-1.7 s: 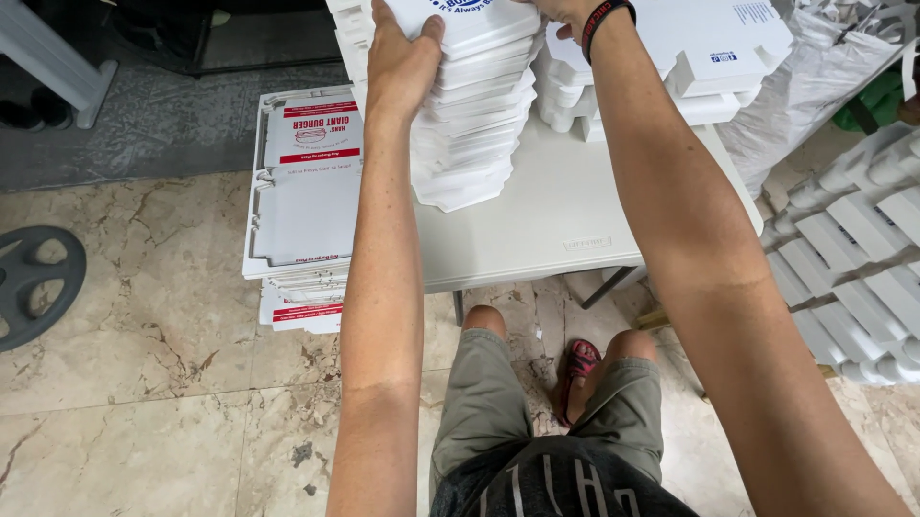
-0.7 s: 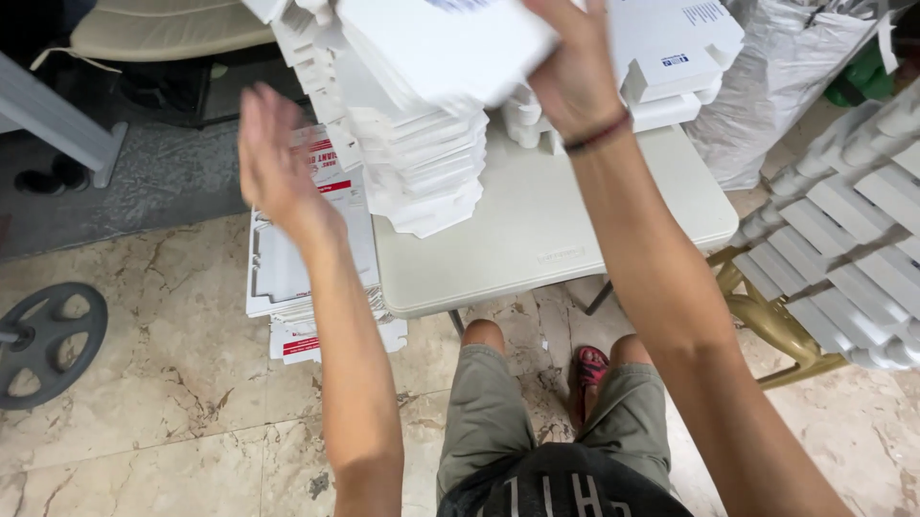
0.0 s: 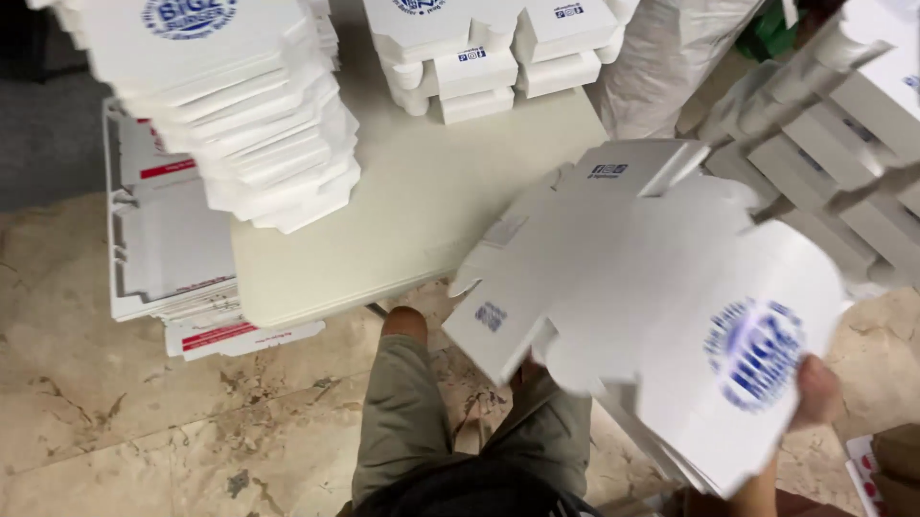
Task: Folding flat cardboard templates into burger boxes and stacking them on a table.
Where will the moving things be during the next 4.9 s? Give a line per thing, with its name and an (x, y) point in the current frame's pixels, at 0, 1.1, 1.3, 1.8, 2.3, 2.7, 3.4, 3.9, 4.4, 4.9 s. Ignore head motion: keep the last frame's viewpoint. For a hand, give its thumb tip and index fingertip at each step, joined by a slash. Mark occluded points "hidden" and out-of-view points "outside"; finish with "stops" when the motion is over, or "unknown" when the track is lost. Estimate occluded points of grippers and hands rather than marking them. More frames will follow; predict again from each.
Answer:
bundle of flat white burger box templates with blue logo: (647, 294) (540, 243) (547, 246) (551, 218) (522, 216) (471, 168) (486, 180) (528, 361) (482, 412) (494, 440)
left hand: (383, 452)/(379, 436) (408, 436)/(415, 443) (416, 417)/(425, 425) (366, 345)/(362, 338) (380, 258)/(357, 192) (371, 202)/(316, 149) (392, 224)/(343, 182) (411, 371)/(410, 324) (376, 391)/(390, 387) (505, 396)/(494, 405)
right hand: (751, 317)/(735, 266) (668, 250)/(658, 244) (663, 231)/(650, 227) (676, 216)/(688, 195) (688, 202)/(694, 163) (605, 166)/(620, 126) (617, 170)/(637, 115) (645, 270)/(653, 186) (521, 363)/(555, 372) (495, 430)/(529, 410)

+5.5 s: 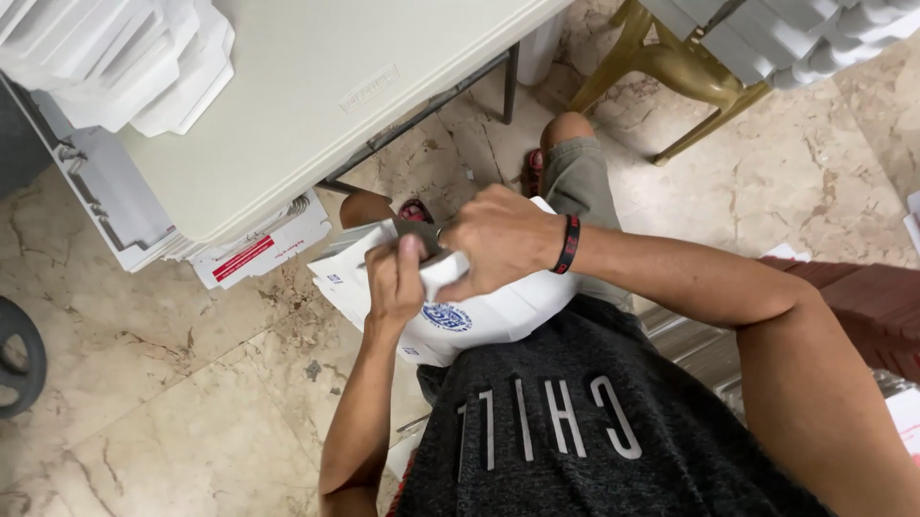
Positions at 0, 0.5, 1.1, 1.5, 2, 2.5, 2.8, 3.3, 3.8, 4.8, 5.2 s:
bundle of flat white burger box templates with blue logo: (446, 294) (438, 287) (451, 315) (455, 310) (445, 290) (436, 297) (443, 295) (449, 278) stops
left hand: (408, 242)/(427, 263) (374, 251)/(406, 277) (356, 298)/(409, 309) (358, 288)/(410, 300) (354, 265)/(398, 284) (348, 285)/(397, 298) (355, 284)/(400, 299) (368, 260)/(411, 280) stops
right hand: (435, 302)/(472, 261) (539, 312)/(510, 273) (541, 324)/(508, 307) (543, 318)/(515, 304) (528, 318)/(486, 280) (524, 315)/(489, 289) (522, 291)/(488, 270) (536, 300)/(499, 265) (534, 298)/(495, 262) (532, 297)/(491, 258) (525, 293)/(487, 267)

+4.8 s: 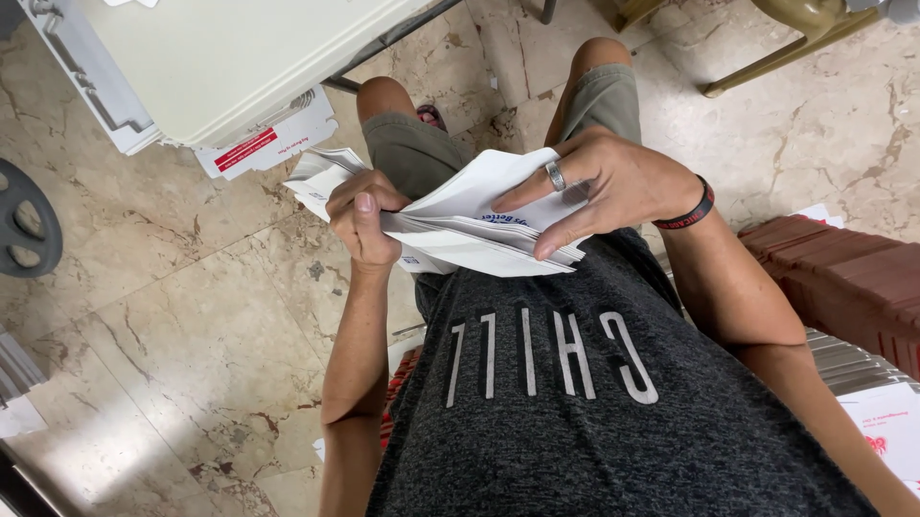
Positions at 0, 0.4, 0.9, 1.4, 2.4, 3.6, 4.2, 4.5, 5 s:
bundle of flat white burger box templates with blue logo: (443, 220) (443, 222) (442, 220) (439, 219) (437, 218) (434, 219) (442, 206) (447, 189) (441, 178)
left hand: (361, 194)/(408, 217) (363, 193)/(408, 215) (363, 192)/(408, 215) (366, 189)/(410, 215) (368, 192)/(413, 214) (369, 191)/(404, 214) (374, 175)/(409, 191) (364, 153)/(396, 179) (356, 139)/(386, 173)
right hand: (538, 258)/(499, 210) (531, 255)/(493, 220) (530, 256)/(498, 204) (532, 209)/(492, 190) (528, 213)/(497, 199) (508, 197)/(494, 159) (508, 235)/(486, 180) (499, 201)/(475, 154) (486, 193)/(462, 140)

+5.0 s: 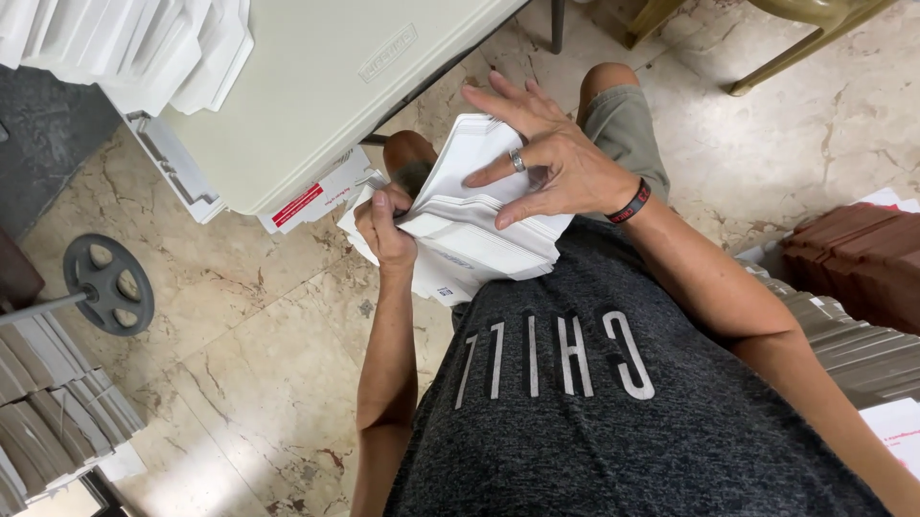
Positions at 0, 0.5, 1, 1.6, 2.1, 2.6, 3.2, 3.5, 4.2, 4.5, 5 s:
bundle of flat white burger box templates with blue logo: (457, 218) (452, 217) (456, 226) (458, 233) (451, 232) (457, 236) (453, 234) (451, 234) (452, 238) (454, 236) (445, 238)
left hand: (380, 194)/(410, 218) (384, 186)/(411, 213) (386, 195)/(415, 216) (386, 208)/(414, 228) (389, 205)/(422, 220) (393, 210)/(425, 227) stops
right hand: (497, 228)/(471, 184) (494, 182)/(458, 176) (489, 251)/(464, 193) (495, 250)/(468, 200) (490, 281)/(466, 208) (502, 264)/(472, 216) (482, 216)/(455, 220) (485, 294)/(463, 220) (500, 272)/(465, 223) (501, 269)/(468, 225) (497, 241)/(461, 228)

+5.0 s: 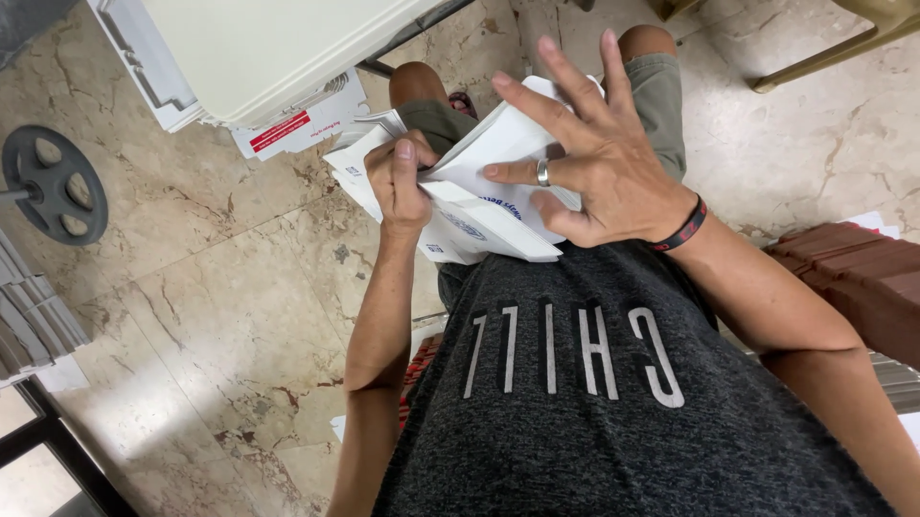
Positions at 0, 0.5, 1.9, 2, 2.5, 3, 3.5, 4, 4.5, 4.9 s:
right hand: (523, 195)/(481, 174) (505, 229)/(483, 172) (506, 226)/(479, 175) (507, 227)/(481, 176) (506, 203)/(481, 164) (514, 190)/(483, 179) (497, 225)/(476, 182) (502, 219)/(480, 182) (499, 201)/(469, 178) (492, 235)/(466, 180)

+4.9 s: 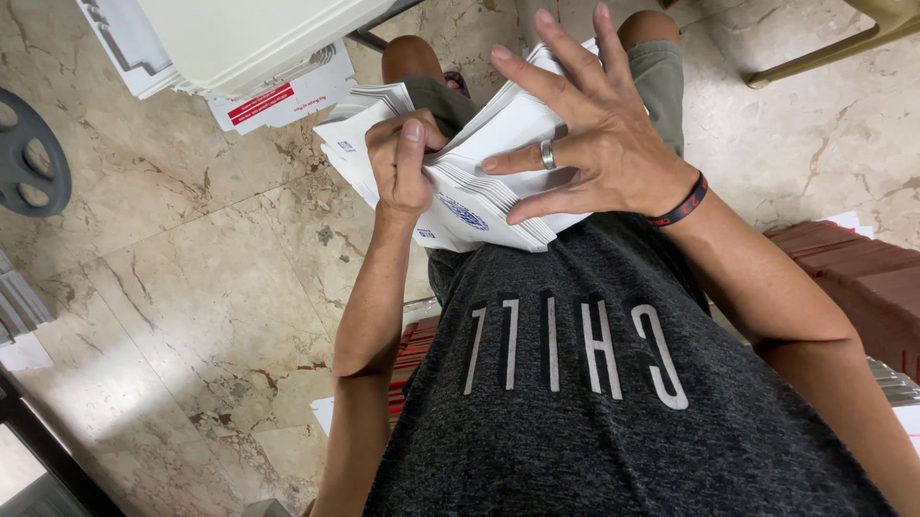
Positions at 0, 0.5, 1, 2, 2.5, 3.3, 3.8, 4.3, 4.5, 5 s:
bundle of flat white burger box templates with blue logo: (463, 165) (462, 166) (461, 165) (461, 169) (461, 171) (463, 171) (462, 174) (462, 175) (463, 167) (484, 159)
left hand: (417, 125)/(443, 155) (411, 127)/(440, 157) (418, 122)/(444, 155) (419, 125)/(444, 160) (418, 131)/(440, 164) (423, 127)/(447, 159) (424, 131)/(447, 164) (423, 137)/(447, 170) (440, 105)/(461, 137) (576, 80)/(575, 55)
right hand: (496, 225)/(473, 166) (500, 198)/(475, 152) (513, 198)/(479, 142) (498, 225)/(471, 175) (498, 226)/(469, 178) (508, 231)/(464, 179) (505, 237)/(469, 184) (508, 237)/(470, 189) (515, 198)/(489, 154) (590, 129)/(653, 69)

